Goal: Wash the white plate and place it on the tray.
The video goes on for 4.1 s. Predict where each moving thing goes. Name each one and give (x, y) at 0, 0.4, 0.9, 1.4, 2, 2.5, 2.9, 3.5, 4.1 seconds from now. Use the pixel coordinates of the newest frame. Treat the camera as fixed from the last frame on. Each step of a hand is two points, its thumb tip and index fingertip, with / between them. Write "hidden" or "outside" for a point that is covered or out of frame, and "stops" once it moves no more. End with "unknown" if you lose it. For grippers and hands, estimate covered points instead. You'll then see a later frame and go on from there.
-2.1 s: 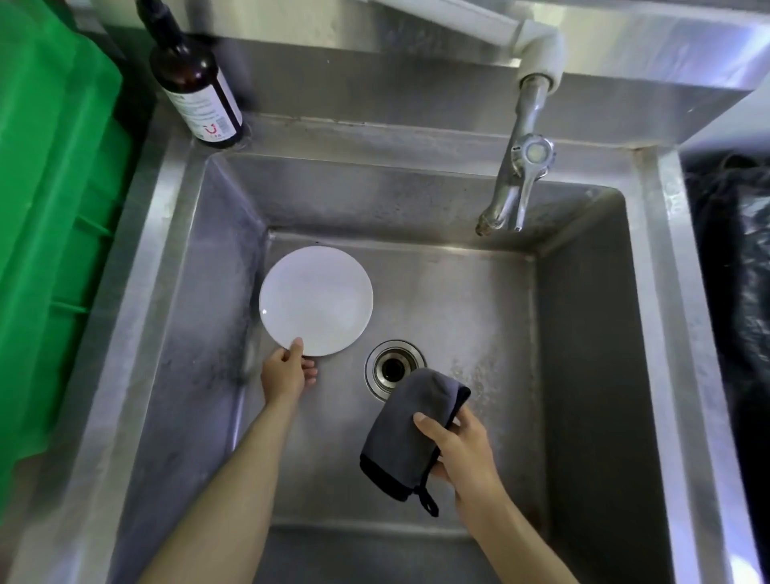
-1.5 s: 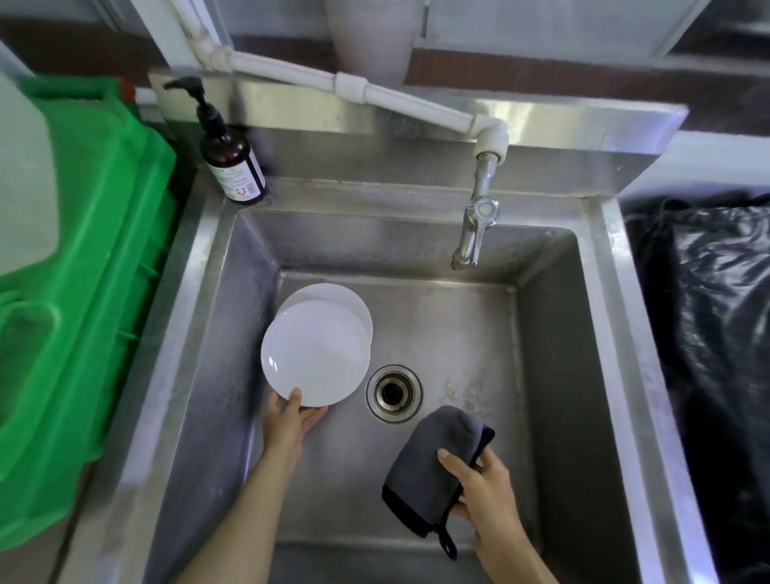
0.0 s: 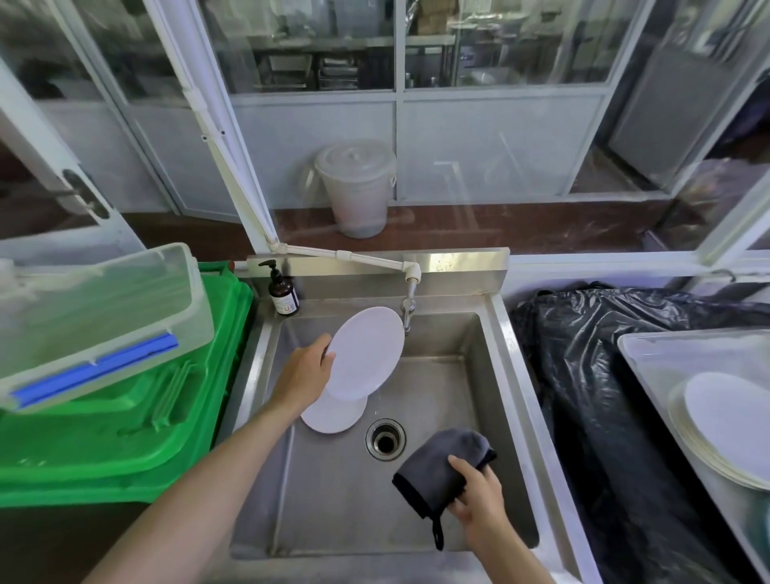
white plate: (363, 353) (364, 369) (378, 387) (392, 420) (398, 424) (395, 415) (414, 415) (393, 407) (415, 419)
dark gray cleaning cloth: (440, 472) (437, 469) (437, 455) (396, 386) (381, 396) (365, 412) (382, 414) (431, 421) (442, 406)
left hand: (328, 352)/(320, 361) (328, 357)/(326, 363) (337, 372)/(341, 381) (362, 378)/(377, 378) (346, 370)/(368, 374) (335, 365)/(365, 374) (350, 361)/(388, 374) (344, 358)/(355, 380) (367, 363)/(358, 399)
right hand: (447, 465)/(457, 454) (442, 461)/(453, 453) (441, 443)/(446, 442) (387, 374)/(395, 384) (375, 369)/(386, 369) (350, 377)/(359, 374) (366, 380)/(379, 380) (416, 390)/(429, 381) (430, 373)/(447, 375)

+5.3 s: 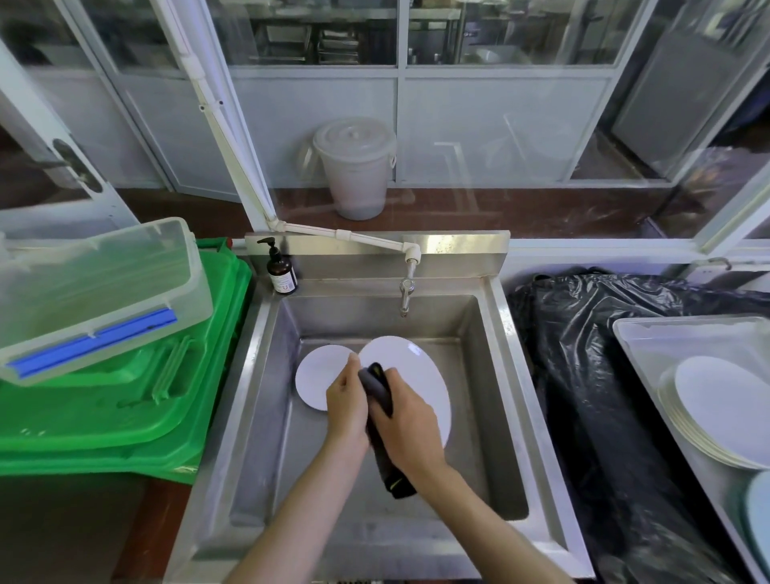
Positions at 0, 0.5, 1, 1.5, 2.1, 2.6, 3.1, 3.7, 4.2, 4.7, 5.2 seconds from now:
white plate: (402, 401) (390, 401) (387, 392) (388, 393) (363, 389) (382, 406) (381, 409) (393, 411) (390, 406) (394, 387) (394, 387)
dark gray cleaning cloth: (384, 429) (405, 414) (402, 398) (421, 421) (461, 418) (435, 380) (423, 378) (430, 370) (431, 371) (441, 368) (448, 365)
left hand: (360, 356)/(380, 371) (347, 350)/(359, 369) (368, 347)/(385, 371) (369, 369)/(361, 348) (363, 371)/(345, 351) (413, 392)/(398, 377) (415, 390)/(400, 376) (418, 393)/(403, 375) (419, 389)/(400, 376) (406, 390)/(389, 383) (402, 385)/(387, 368)
right hand: (371, 395)/(383, 397) (399, 389)/(409, 381) (402, 358)/(410, 371) (419, 381)/(420, 394) (446, 383)/(460, 390) (430, 337)/(445, 357) (414, 339)/(434, 358) (416, 333)/(430, 340) (418, 335)/(424, 335) (439, 326)/(439, 322) (448, 320)/(445, 320)

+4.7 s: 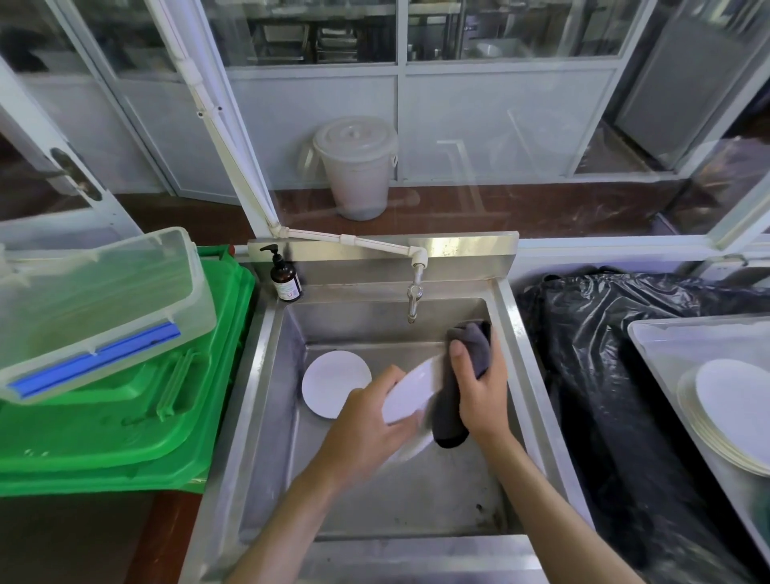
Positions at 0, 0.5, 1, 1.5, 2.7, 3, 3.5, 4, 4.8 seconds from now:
white plate: (408, 406) (407, 406) (400, 410) (392, 373) (390, 388) (393, 400) (400, 418) (409, 443) (430, 423)
dark gray cleaning cloth: (456, 384) (463, 380) (459, 389) (423, 423) (425, 418) (426, 459) (477, 438) (409, 386) (430, 374)
left hand: (419, 408)/(403, 401) (416, 402)/(399, 385) (402, 367)/(385, 375) (366, 347)/(374, 345) (421, 400)/(425, 373) (413, 407)/(415, 383) (342, 369)/(365, 385) (365, 370)/(387, 384) (387, 354)/(411, 376)
right hand: (453, 341)/(453, 336) (461, 333)/(458, 331) (453, 342)/(461, 362) (418, 398)/(424, 402) (428, 349)/(393, 368) (425, 382)/(416, 392) (458, 386)/(464, 401) (424, 406)/(392, 379) (436, 394)/(418, 352)

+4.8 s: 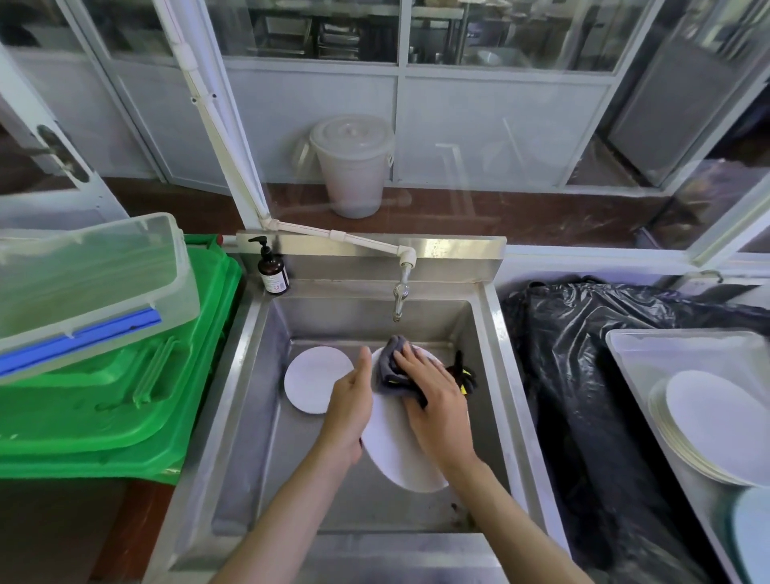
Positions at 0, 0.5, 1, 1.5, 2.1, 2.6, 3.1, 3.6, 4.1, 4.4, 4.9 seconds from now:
white plate: (408, 419) (443, 388) (564, 378) (683, 409) (713, 431) (725, 428) (717, 423) stops
dark gray cleaning cloth: (410, 371) (481, 442) (651, 453) (769, 488) outside outside (611, 440) (421, 423) (366, 430) (369, 428) (374, 422)
left hand: (368, 349)/(391, 372) (408, 334)/(413, 353) (540, 320)/(554, 337) (669, 354)/(676, 365) (709, 389)/(701, 376) (709, 389)/(699, 371) (601, 416)/(608, 431) (403, 388)/(413, 409) (333, 412)/(340, 423) (312, 409)/(313, 416) (305, 407)/(305, 413)
right hand: (415, 391)/(399, 349) (504, 460)/(468, 433) (655, 434)/(648, 414) outside outside outside (622, 424)/(628, 426) (411, 418)/(420, 406) (366, 421)/(372, 413) (369, 421)/(374, 413) (374, 415)/(379, 409)

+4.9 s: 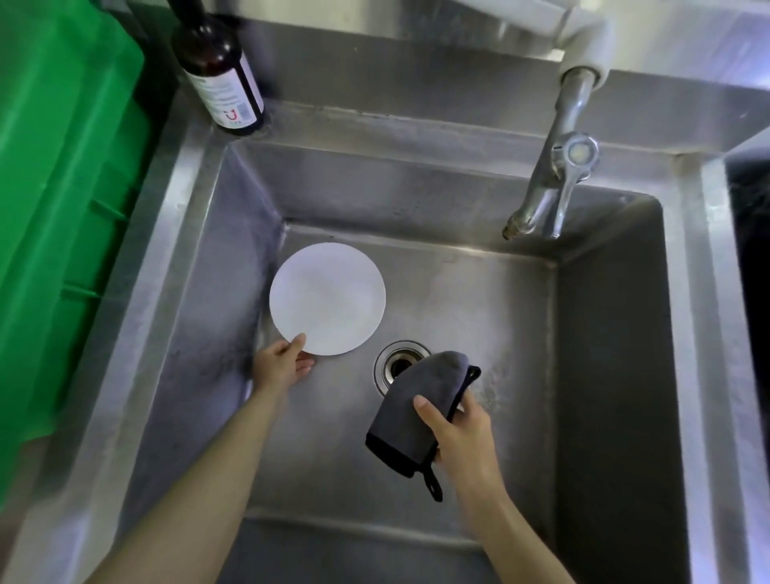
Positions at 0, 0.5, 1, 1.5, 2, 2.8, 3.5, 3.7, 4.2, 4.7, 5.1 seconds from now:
white plate: (327, 299) (324, 309) (346, 321) (384, 325) (427, 342) (444, 417) (544, 547) (573, 572) outside (622, 538) (609, 526)
dark gray cleaning cloth: (417, 412) (427, 417) (486, 520) outside outside outside outside outside outside outside outside
left hand: (303, 339)/(304, 349) (294, 349)/(296, 351) (293, 358)/(295, 365) (306, 336)/(290, 356) (410, 327)/(383, 349) (462, 425)/(435, 415) outside outside outside outside/(733, 542) outside/(758, 581)
right hand: (419, 401)/(428, 387) (427, 406)/(437, 393) (483, 505)/(504, 479) outside outside outside/(750, 583) outside outside/(761, 562) outside unknown

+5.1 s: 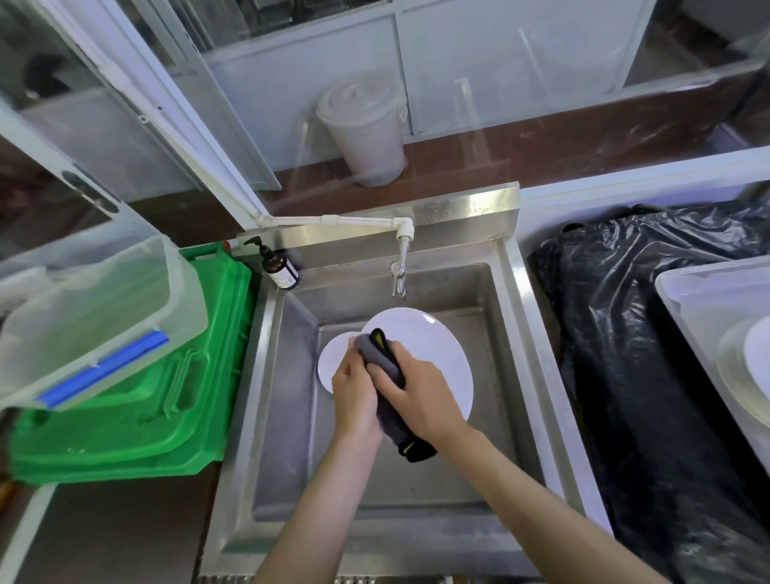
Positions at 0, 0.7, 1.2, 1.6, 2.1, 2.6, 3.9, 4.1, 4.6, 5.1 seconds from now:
white plate: (414, 377) (410, 384) (426, 414) (400, 407) (411, 395) (395, 408) (380, 381) (374, 379) (398, 417) (394, 424)
dark gray cleaning cloth: (391, 397) (453, 399) (437, 378) (412, 374) (368, 421) (400, 421) (447, 427) (468, 405) (435, 363) (427, 364)
left hand: (358, 342)/(383, 343) (360, 336)/(372, 364) (380, 360)/(393, 405) (352, 354)/(372, 377) (332, 359)/(383, 367) (340, 357)/(361, 376) (350, 379)/(339, 367) (362, 376)/(339, 358) (407, 406)/(383, 404) (406, 407)/(378, 407)
right hand: (372, 368)/(382, 367) (437, 374)/(447, 376) (424, 348)/(429, 348) (400, 347)/(411, 340) (345, 382)/(354, 371) (387, 400)/(395, 388) (427, 376)/(435, 383) (455, 370)/(467, 387) (420, 336)/(427, 327) (416, 334)/(412, 330)

